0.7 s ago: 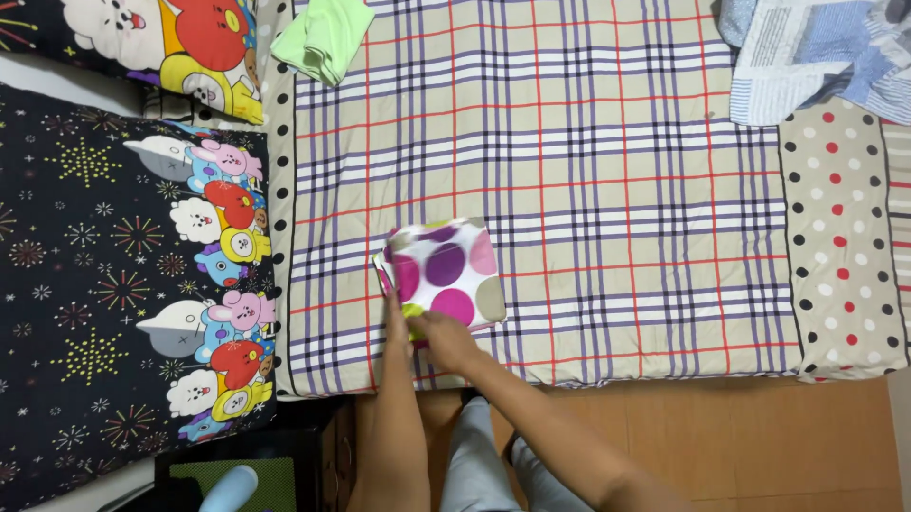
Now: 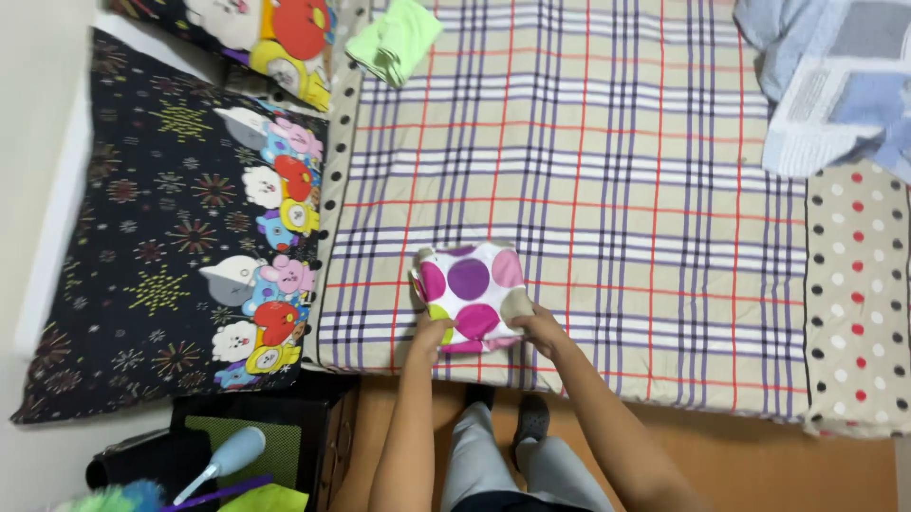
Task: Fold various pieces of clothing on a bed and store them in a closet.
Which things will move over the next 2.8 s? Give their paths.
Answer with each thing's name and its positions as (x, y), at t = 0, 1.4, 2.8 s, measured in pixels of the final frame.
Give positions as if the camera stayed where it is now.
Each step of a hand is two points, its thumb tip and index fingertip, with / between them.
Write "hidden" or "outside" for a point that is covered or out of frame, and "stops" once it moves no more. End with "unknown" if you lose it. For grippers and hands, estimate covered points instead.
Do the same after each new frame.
folded white cloth with colorful polka dots: (470, 294) outside outside
left hand: (455, 322)/(448, 306) outside outside
right hand: (509, 321)/(511, 304) outside outside

